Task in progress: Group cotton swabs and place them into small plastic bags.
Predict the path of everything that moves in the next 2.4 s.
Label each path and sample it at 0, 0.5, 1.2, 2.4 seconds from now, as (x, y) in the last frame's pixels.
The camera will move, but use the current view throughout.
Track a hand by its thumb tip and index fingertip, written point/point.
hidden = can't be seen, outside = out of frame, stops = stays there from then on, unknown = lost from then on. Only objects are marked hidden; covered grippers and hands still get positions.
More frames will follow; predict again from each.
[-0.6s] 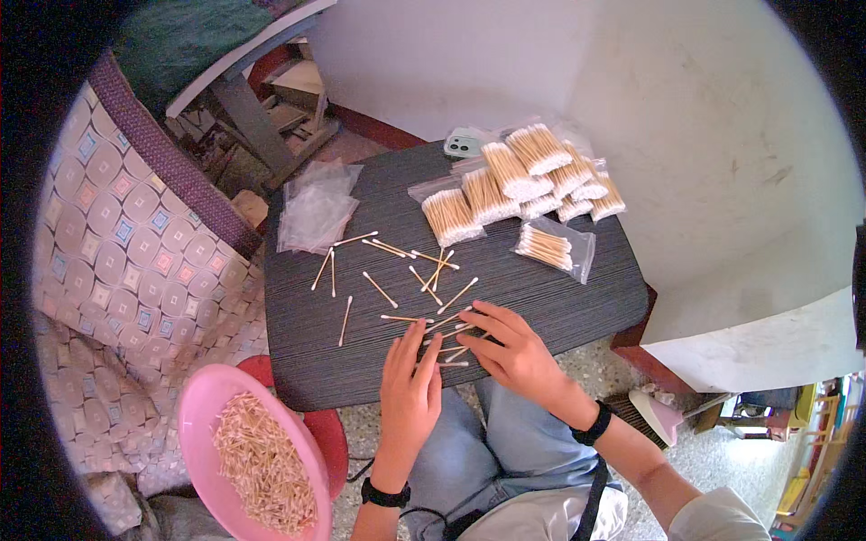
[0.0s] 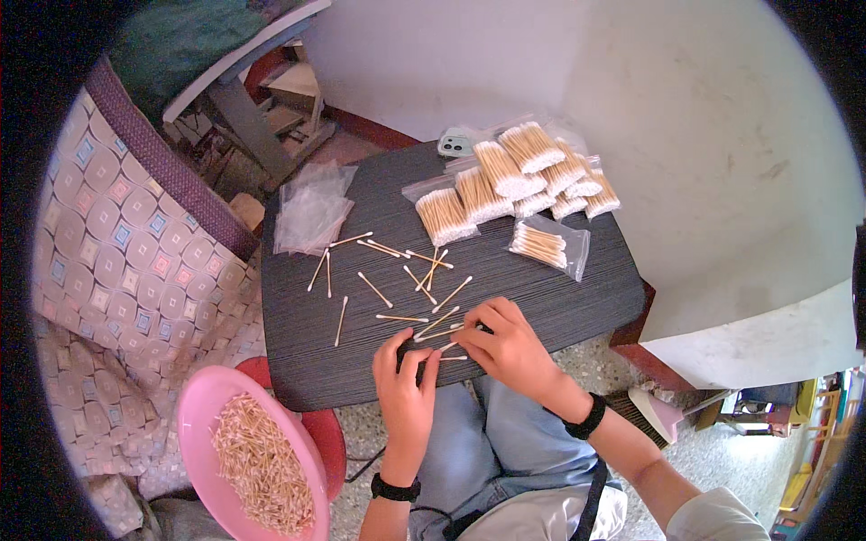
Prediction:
wooden cotton swab: (451, 358) (451, 358) (466, 388) (447, 349)
left hand: (436, 356)/(426, 351) (443, 374)/(438, 357) (460, 401)/(461, 391) (430, 349)/(425, 338)

